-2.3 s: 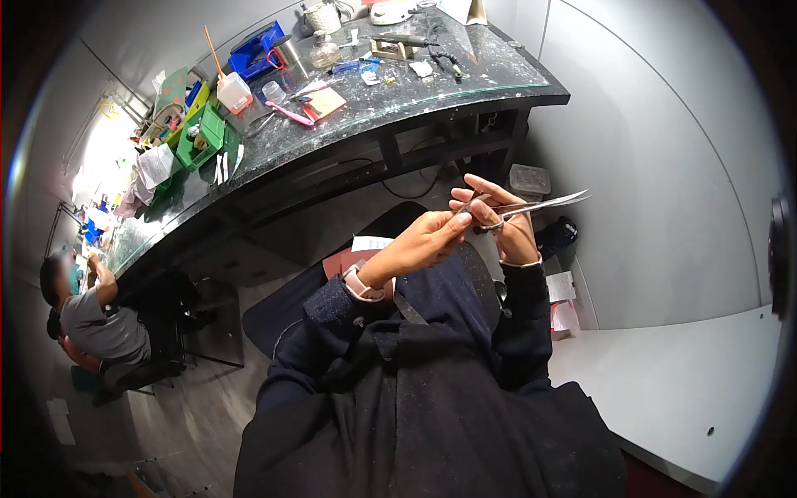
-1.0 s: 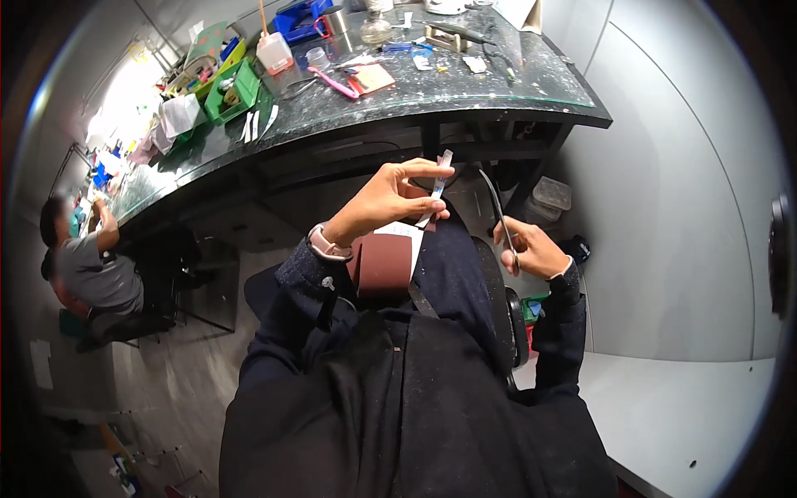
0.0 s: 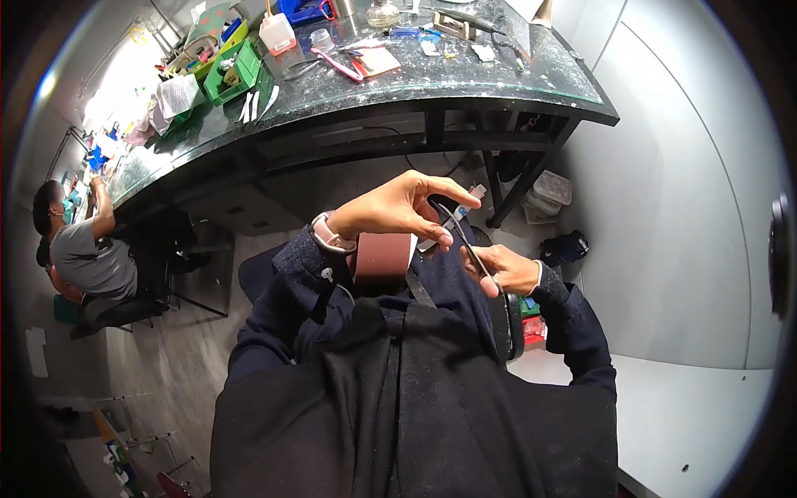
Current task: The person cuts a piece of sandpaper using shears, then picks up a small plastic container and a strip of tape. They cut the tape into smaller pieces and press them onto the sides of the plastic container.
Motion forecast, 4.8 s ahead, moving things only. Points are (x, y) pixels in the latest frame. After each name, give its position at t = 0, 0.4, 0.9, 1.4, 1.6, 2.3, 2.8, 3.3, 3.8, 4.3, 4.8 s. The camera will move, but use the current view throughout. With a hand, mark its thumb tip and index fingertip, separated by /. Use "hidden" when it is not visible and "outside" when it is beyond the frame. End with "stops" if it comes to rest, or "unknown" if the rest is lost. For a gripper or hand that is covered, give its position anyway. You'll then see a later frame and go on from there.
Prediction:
metal scissors: (471, 248) (464, 248) (531, 196) (526, 180) (524, 174) (496, 179) (463, 81) (440, 77) (452, 79) stops
bunch of sandpaper strips: (456, 217) (459, 223) (452, 218) (449, 204) (441, 192) (430, 186) (307, 44) (316, 65) stops
left hand: (446, 243)/(475, 206) (447, 250)/(479, 213) (446, 243)/(473, 207) (437, 226)/(455, 196) (430, 187)/(431, 163) (430, 186)/(429, 150) (309, 38)/(314, 24) (316, 61)/(322, 62) stops
right hand: (483, 294)/(478, 270) (463, 292)/(474, 278) (477, 203)/(497, 205) (470, 184)/(492, 187) (470, 180)/(494, 184) (438, 174)/(461, 175) (458, 106)/(473, 82) (453, 68)/(439, 48) outside (406, 10)/(388, 2) outside

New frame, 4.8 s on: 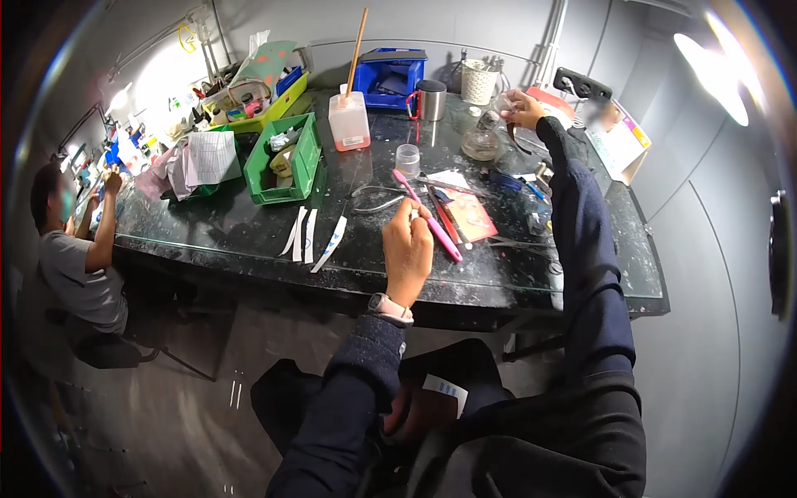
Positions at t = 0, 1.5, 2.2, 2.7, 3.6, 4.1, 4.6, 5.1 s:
small clear plastic container: (503, 106) (534, 269) (539, 262) (532, 267) (533, 264) stops
bunch of sandpaper strips: (415, 212) (530, 216) (542, 242) (537, 258) hidden hidden hidden hidden
white strip with blue print: hidden hidden hidden hidden hidden (522, 160) (531, 160) (538, 149)
left hand: (418, 216)/(427, 223) (536, 219)/(544, 197) (547, 244)/(554, 235) (515, 243)/(524, 216) (538, 282)/(534, 260) (536, 280)/(533, 248) stops
right hand: (498, 114)/(501, 97) (531, 282)/(549, 233) (530, 279)/(542, 239) (553, 256)/(558, 223) (527, 176)/(519, 167) (514, 176)/(510, 170) (538, 163)/(542, 159) (531, 157)/(541, 164)

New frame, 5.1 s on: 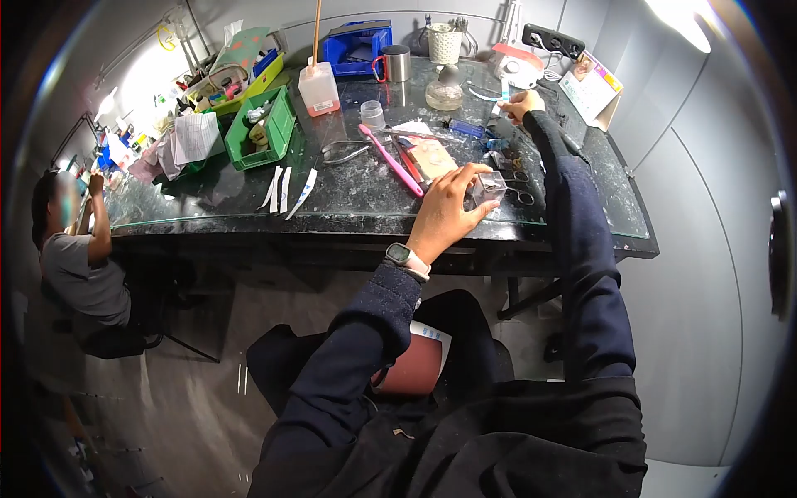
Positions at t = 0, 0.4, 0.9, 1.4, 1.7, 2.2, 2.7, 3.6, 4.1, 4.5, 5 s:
white strip with blue print: (502, 96) (498, 105) (497, 94) (489, 162) (500, 145) (502, 172) (504, 162) (510, 95) (494, 106) hidden hidden
right hand: (495, 104)/(507, 110) (490, 116)/(500, 115) (495, 106)/(496, 101) (502, 170)/(495, 171) (506, 152)/(497, 146) (505, 192)/(500, 184) (501, 174)/(498, 167) (502, 106)/(508, 101) (486, 111)/(500, 109) (493, 117)/(486, 110) (487, 102)/(487, 98)

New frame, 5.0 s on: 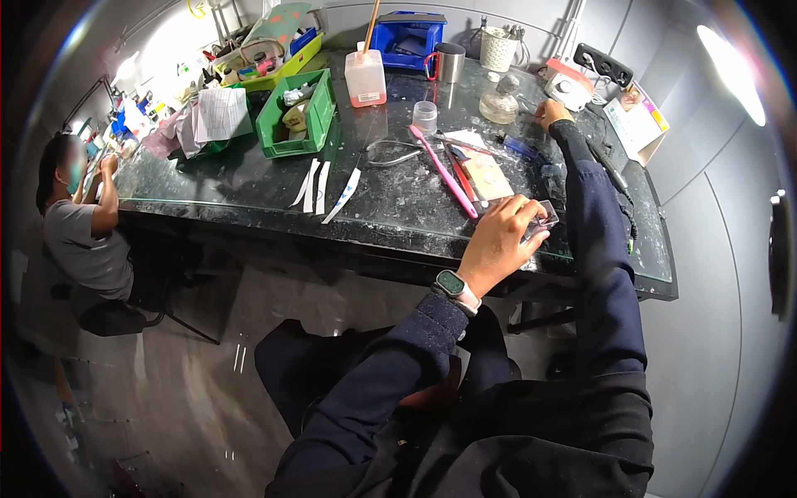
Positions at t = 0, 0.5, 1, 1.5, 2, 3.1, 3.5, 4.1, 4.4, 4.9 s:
bunch of blue-printed sandpaper strips: (547, 124) (543, 122) (539, 121) (639, 265) (613, 379) (626, 442) (625, 448) (633, 447) (639, 450) (641, 461)
right hand: (538, 120)/(537, 115) (539, 129)/(539, 119) (544, 115)/(543, 107) (625, 211)/(621, 200) (596, 331)/(596, 316) (552, 422)/(646, 354) (558, 427)/(648, 366) (563, 433)/(641, 373) (568, 437)/(647, 378) (631, 399)/(653, 372)

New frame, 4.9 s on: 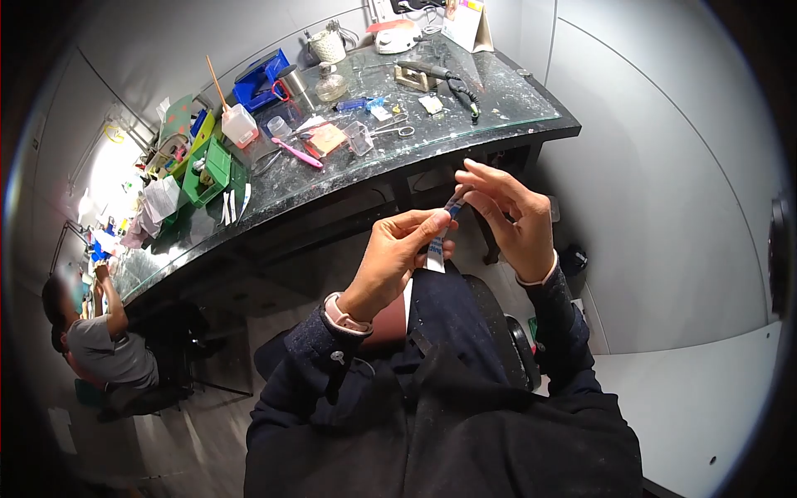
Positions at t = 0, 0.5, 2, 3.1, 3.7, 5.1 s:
metal scissors: (390, 128) (390, 128) (427, 139) (458, 269) (466, 264) (458, 230)
bunch of blue-printed sandpaper strips: (446, 224) (447, 230) (347, 221) (420, 253) (409, 239) (410, 243)
left hand: (438, 216)/(449, 217) (445, 227)/(453, 220) (357, 232)/(365, 204) (425, 283)/(440, 236) (418, 273)/(426, 217) (409, 241)/(391, 193)
right hand: (470, 200)/(469, 161) (473, 203)/(463, 181) (451, 155)/(451, 135) (490, 317)/(486, 282) (476, 308)/(484, 280) (412, 233)/(438, 224)

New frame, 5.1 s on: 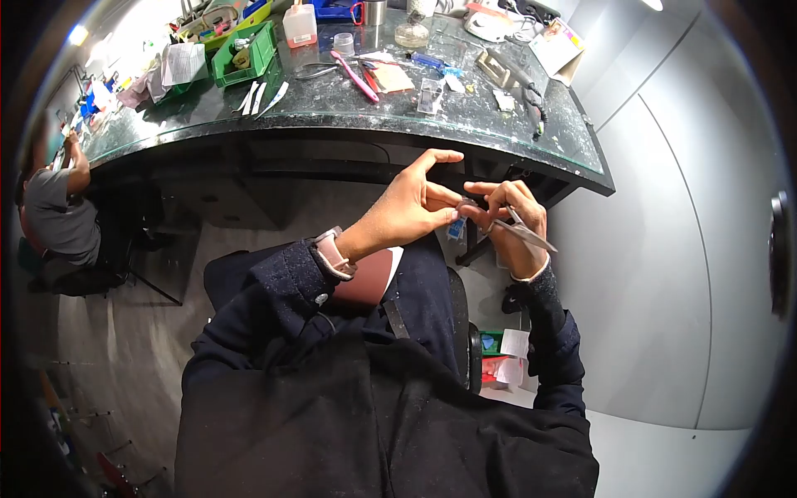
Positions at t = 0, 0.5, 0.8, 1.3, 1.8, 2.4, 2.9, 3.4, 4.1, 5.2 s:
metal scissors: (517, 230) (541, 139) (493, 146) (456, 148) (457, 112) (533, 129) (524, 224) (508, 232) (502, 239) (619, 282)
bunch of blue-printed sandpaper strips: (460, 219) (474, 91) (449, 89) (433, 98) hidden hidden hidden hidden hidden hidden
bunch of white sandpaper strips: (259, 98) (259, 98) (259, 98) (259, 98) (259, 98) (259, 98) (258, 99) (254, 82) (285, 89) (534, 221)
left hand: (459, 216)/(460, 163) (445, 114)/(428, 77) (438, 116)/(432, 100) (438, 112)/(419, 87) (434, 111)/(422, 87) (436, 104)/(413, 70) (256, 98)/(235, 110) (252, 89)/(246, 91) (280, 99)/(272, 96) (542, 228)/(551, 210)
right hand: (467, 210)/(497, 215) (491, 93)/(514, 115) (468, 96)/(486, 115) (452, 106)/(460, 112) (451, 98)/(461, 99) (503, 144)/(510, 141) (504, 248)/(499, 252) (489, 255)/(486, 255) (485, 263)/(480, 265) (571, 214)/(588, 235)

